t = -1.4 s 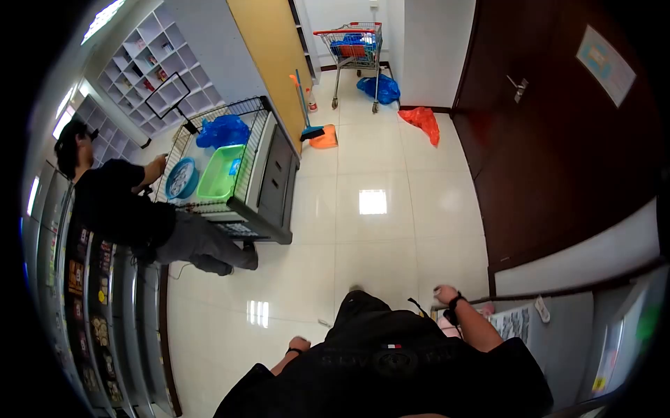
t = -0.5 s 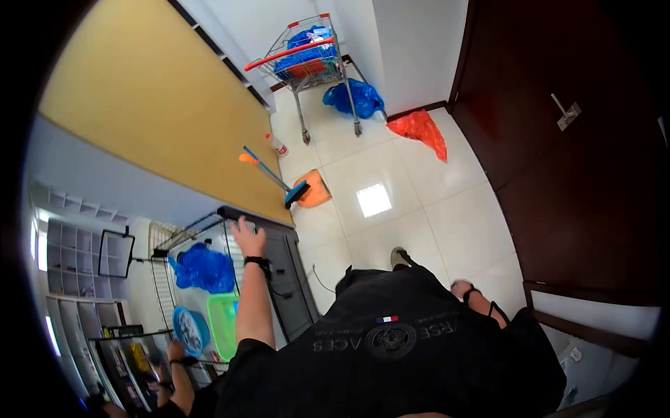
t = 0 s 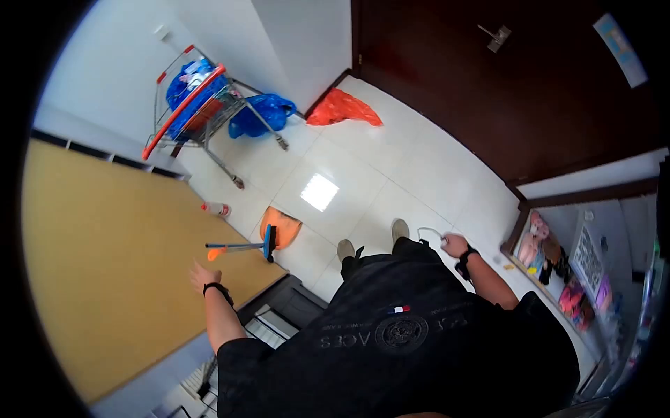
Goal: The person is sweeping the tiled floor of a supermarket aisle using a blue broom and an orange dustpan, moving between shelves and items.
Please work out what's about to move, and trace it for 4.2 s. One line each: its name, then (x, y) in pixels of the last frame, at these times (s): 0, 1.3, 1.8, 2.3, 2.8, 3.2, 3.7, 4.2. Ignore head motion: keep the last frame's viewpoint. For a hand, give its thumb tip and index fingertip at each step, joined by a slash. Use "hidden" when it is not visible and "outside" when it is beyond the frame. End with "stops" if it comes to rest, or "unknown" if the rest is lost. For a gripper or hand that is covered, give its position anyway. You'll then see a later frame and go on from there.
blue broom: (265, 245) (293, 232) (454, 247) (500, 308) (503, 338) (498, 363) (476, 403) (475, 360)
orange long-handled dustpan: (281, 228) (307, 220) (448, 241) (491, 310) (487, 340) (486, 341) (510, 333) (525, 337)
left hand: (217, 275)/(196, 263) (289, 248)/(282, 245) (476, 283)/(473, 278) (534, 314)/(534, 316) (542, 350)/(539, 351) (539, 352)/(537, 353) (557, 352)/(556, 352) (572, 358)/(571, 358)
right hand: (441, 246)/(442, 239) (437, 309)/(440, 304) (511, 295)/(499, 285) (553, 311)/(548, 317) (552, 350)/(548, 352) (529, 412)/(527, 414) (514, 403)/(512, 401) (509, 386)/(506, 384)

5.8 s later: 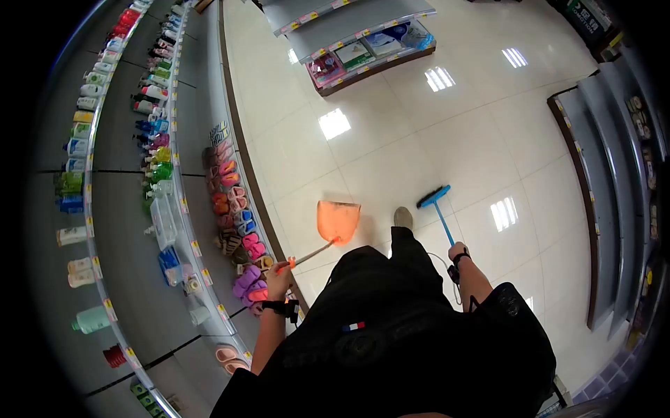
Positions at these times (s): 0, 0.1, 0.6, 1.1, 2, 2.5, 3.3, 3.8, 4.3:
blue broom: (434, 200) (433, 184) (419, 145) (417, 90) (383, 110) (353, 125) (358, 83) (359, 109) (334, 129)
orange long-handled dustpan: (338, 222) (336, 209) (332, 166) (359, 128) (358, 120) (356, 123) (340, 131) (315, 143) (263, 143)
left hand: (288, 266)/(289, 264) (286, 259)/(287, 258) (304, 200)/(302, 196) (332, 165)/(330, 162) (335, 149)/(334, 149) (334, 150)/(334, 149) (317, 164)/(315, 166) (296, 184)/(292, 190) (248, 194)/(252, 200)
right hand: (451, 251)/(452, 251) (447, 238)/(448, 239) (443, 206)/(448, 205) (452, 131)/(454, 133) (436, 144)/(434, 143) (423, 146)/(421, 149) (428, 139)/(431, 144) (399, 148)/(404, 152) (378, 146)/(385, 148)

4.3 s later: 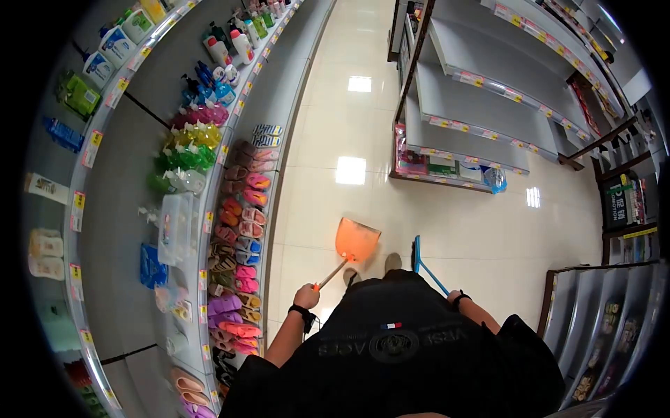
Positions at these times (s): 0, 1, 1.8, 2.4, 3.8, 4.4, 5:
blue broom: (418, 257) (386, 179) (362, 97) (370, 62) (377, 25) (375, 31) (371, 20)
orange long-handled dustpan: (357, 239) (324, 105) (333, 40) (337, 20) (363, 11) stops
left hand: (318, 285)/(314, 289) (283, 139)/(279, 145) (302, 45)/(297, 50) (315, 21)/(312, 25) (351, 9)/(350, 12) stops
right hand: (449, 301)/(450, 303) (402, 201)/(404, 204) (374, 118)/(376, 122) (372, 73)/(373, 77) (372, 27)/(372, 30) (384, 36)/(385, 40) (372, 26)/(372, 29)

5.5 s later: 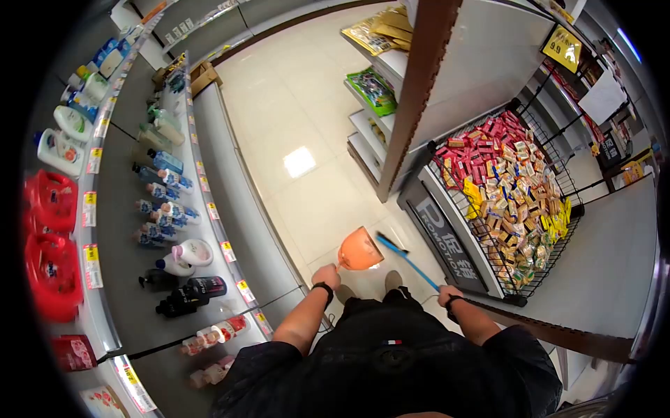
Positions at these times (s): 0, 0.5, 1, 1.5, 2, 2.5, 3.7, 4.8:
blue broom: (397, 249) (410, 260) (392, 222) (376, 210) (346, 161) (336, 142) (256, 70) (227, 58)
orange long-handled dustpan: (359, 250) (344, 248) (302, 192) (285, 159) (274, 131) (257, 101) (234, 74) (227, 68)
left hand: (335, 274)/(334, 272) (302, 290)/(300, 292) (280, 256)/(278, 259) (265, 214)/(261, 224) (241, 175)/(240, 181) (230, 130)/(228, 138) (217, 94)/(217, 98) (225, 72)/(224, 78)
right hand: (443, 295)/(442, 292) (433, 287)/(433, 293) (416, 241)/(421, 246) (402, 229)/(406, 231) (363, 179)/(367, 185) (346, 153)/(349, 157) (284, 67)/(286, 69) (246, 44)/(248, 46)

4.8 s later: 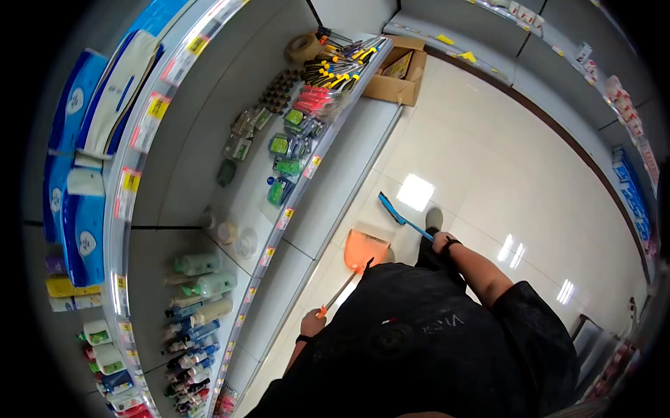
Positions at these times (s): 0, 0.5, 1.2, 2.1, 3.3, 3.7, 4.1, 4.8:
blue broom: (397, 214) (390, 180) (440, 114) (436, 118) (508, 91) (488, 50) (457, 28) (478, 44)
orange long-handled dustpan: (365, 251) (375, 214) (416, 130) (425, 113) (474, 51) (468, 29) (473, 34) (487, 31)
left hand: (323, 317)/(320, 310) (368, 309)/(357, 308) (386, 210)/(379, 207) (371, 153)/(366, 151) (438, 54)/(432, 56) (433, 37)/(428, 39) (456, 29)/(448, 32) (472, 20)/(466, 22)
right hand: (437, 244)/(437, 244) (429, 184)/(429, 187) (476, 140)/(479, 145) (478, 147)/(476, 149) (522, 121)/(522, 126) (509, 83)/(510, 88) (481, 51)/(481, 54) (504, 70)/(504, 73)

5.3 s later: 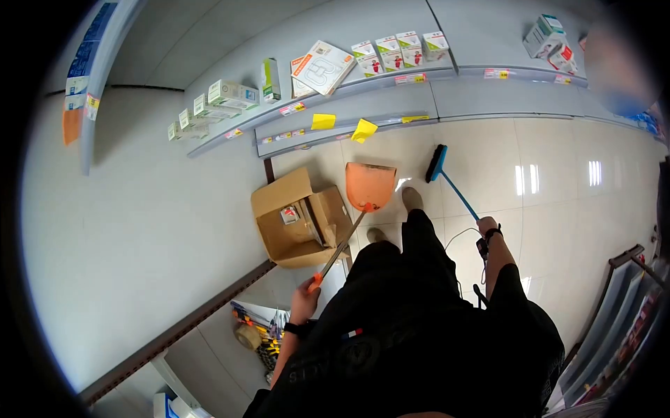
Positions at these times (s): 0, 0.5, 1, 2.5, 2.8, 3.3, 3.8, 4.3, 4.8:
blue broom: (440, 166) (356, 166) (387, 163) (428, 306) (401, 315) (447, 309) (501, 239) (524, 233) (508, 215)
orange long-handled dustpan: (370, 186) (363, 204) (369, 207) (398, 229) (429, 238) (475, 232) (491, 212) (486, 191) (511, 189)
left hand: (318, 289)/(314, 279) (315, 309)/(310, 300) (322, 304)/(318, 295) (325, 240)/(327, 230) (350, 231)/(349, 220) (385, 221)/(387, 207) (398, 207)/(397, 194) (422, 173)/(421, 164) (450, 217)/(444, 205)
right hand: (476, 224)/(481, 225) (401, 194)/(402, 196) (437, 199)/(437, 200) (397, 340)/(396, 337) (372, 323)/(372, 321) (438, 301)/(438, 305) (478, 244)/(474, 247) (491, 290)/(493, 285) (519, 259)/(517, 258)

